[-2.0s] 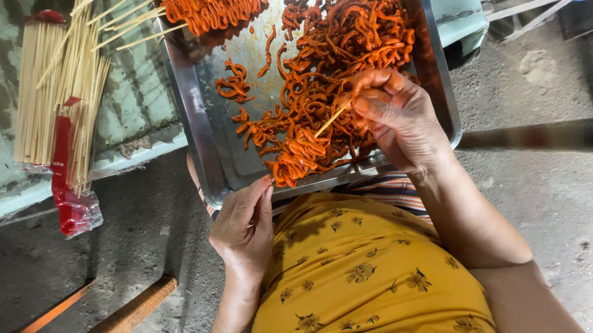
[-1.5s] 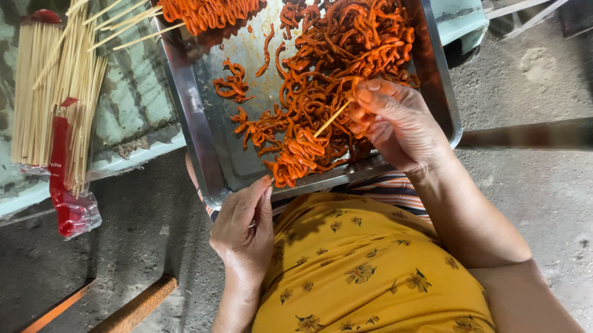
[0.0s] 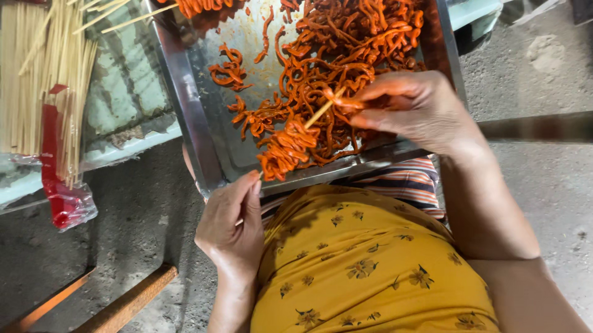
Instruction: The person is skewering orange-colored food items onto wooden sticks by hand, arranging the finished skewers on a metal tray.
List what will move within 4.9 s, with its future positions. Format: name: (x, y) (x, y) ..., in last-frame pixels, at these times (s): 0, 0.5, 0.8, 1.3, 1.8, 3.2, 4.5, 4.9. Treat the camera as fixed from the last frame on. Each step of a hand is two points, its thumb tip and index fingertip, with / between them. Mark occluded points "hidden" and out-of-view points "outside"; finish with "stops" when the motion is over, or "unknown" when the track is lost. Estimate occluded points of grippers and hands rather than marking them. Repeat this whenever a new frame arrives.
wooden skewer threaded with orange food strands: (297, 138) (300, 139) (306, 137) (307, 138) (306, 136) (309, 135) stops
left hand: (259, 183)/(252, 176) (263, 180)/(257, 173) (268, 178)/(260, 172) (267, 182)/(261, 171) (269, 180)/(262, 171) (272, 179)/(263, 171) (274, 181)/(268, 171) (270, 177)/(265, 164)
right hand: (365, 119)/(358, 98) (380, 83)/(381, 74) (374, 86)/(372, 74) (370, 93)/(376, 77) (372, 88)/(355, 74) (355, 120)/(352, 86) (379, 90)/(375, 79) (375, 86)/(362, 78)

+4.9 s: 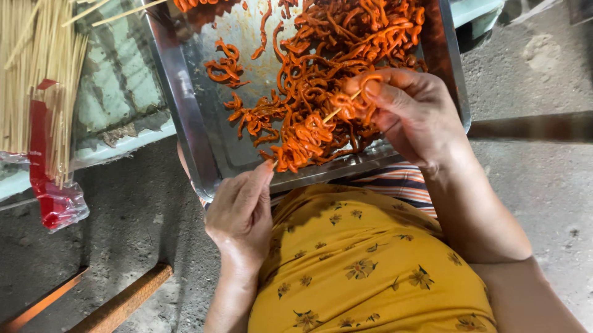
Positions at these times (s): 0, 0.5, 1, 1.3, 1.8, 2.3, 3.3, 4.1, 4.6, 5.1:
wooden skewer threaded with orange food strands: (314, 132) (319, 134) (318, 134) (320, 136) (303, 125) (313, 129) (312, 125) (319, 129) (322, 129) (309, 124)
right hand: (379, 86)/(365, 77) (383, 80)/(388, 78) (371, 96)/(386, 86) (372, 103)/(376, 89) (373, 117)/(376, 100) (392, 82)/(392, 70) (388, 88)/(375, 76) (377, 91)/(372, 89) (360, 102)/(360, 109) (383, 105)/(388, 89)

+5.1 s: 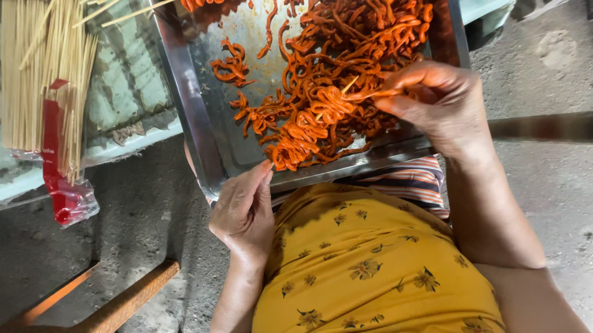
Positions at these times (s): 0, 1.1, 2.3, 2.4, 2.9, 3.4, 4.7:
wooden skewer threaded with orange food strands: (310, 124) (323, 128) (325, 128) (324, 127) (313, 125) (326, 126) (340, 139)
left hand: (269, 172)/(262, 165) (277, 180)/(272, 169) (271, 182)/(270, 169) (269, 177)/(269, 168) (270, 175)/(264, 168) (280, 177)/(274, 167) (285, 186)/(280, 175)
right hand: (384, 104)/(390, 88) (386, 93)/(396, 78) (382, 90)/(379, 83) (381, 104)/(377, 89) (374, 119)/(369, 100) (395, 79)/(394, 65) (399, 100)/(365, 97)

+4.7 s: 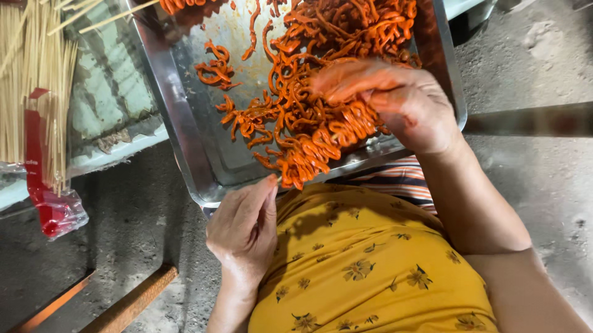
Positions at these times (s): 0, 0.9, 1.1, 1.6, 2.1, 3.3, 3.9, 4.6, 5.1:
wooden skewer threaded with orange food strands: (328, 139) (315, 127) (314, 127) (315, 128) (315, 121) (318, 89) (328, 89) (323, 97) (322, 96)
left hand: (274, 188)/(269, 178) (265, 183)/(258, 173) (263, 184)/(257, 173) (271, 174)/(265, 167) (274, 172)/(266, 166) (278, 147)/(270, 140) (286, 149)/(280, 138) (288, 149)/(281, 144) (287, 152)/(279, 145)
right hand: (386, 98)/(351, 96) (376, 86)/(379, 76) (371, 90)/(373, 78) (356, 115)/(347, 85) (332, 110)/(328, 78) (306, 119)/(305, 76) (301, 111)/(302, 66) (325, 87)/(326, 74) (336, 91)/(325, 75)

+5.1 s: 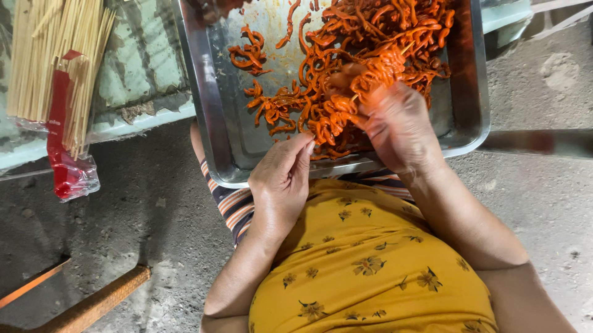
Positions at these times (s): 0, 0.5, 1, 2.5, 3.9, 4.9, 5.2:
wooden skewer threaded with orange food strands: (357, 94) (356, 100) (352, 102) (314, 59) (338, 57) (389, 54) (389, 73)
left hand: (312, 145)/(307, 136) (311, 146)/(306, 139) (309, 147)/(304, 140) (292, 129)/(295, 122) (310, 132)/(301, 119) (346, 126)/(343, 117) (347, 132)/(346, 124)
right hand: (373, 91)/(362, 75) (365, 78)/(362, 64) (396, 58)/(381, 54) (320, 129)/(313, 107) (333, 111)/(335, 84) (364, 116)/(359, 100) (366, 126)/(356, 110)

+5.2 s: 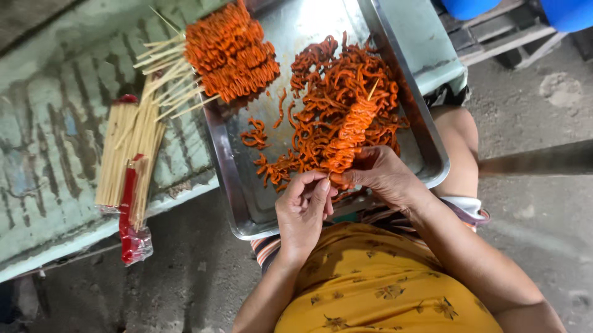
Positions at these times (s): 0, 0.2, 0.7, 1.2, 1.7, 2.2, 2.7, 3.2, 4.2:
wooden skewer threaded with orange food strands: (352, 134) (352, 133) (340, 124) (330, 125) (327, 129) (329, 135) (333, 137) (349, 140) (337, 137)
left hand: (325, 183)/(326, 177) (324, 185)/(324, 178) (318, 180)/(318, 172) (310, 180)/(309, 173) (306, 182)/(304, 175) (308, 187)/(307, 179) (311, 187)/(307, 179) (317, 189)/(311, 182) (310, 186)/(314, 182)
right hand: (341, 177)/(334, 165) (341, 181)/(334, 170) (333, 171)/(326, 164) (331, 174)/(327, 158) (341, 188)/(336, 166) (320, 177)/(316, 161) (326, 177)/(321, 163) (339, 182)/(335, 191) (337, 191)/(333, 155)

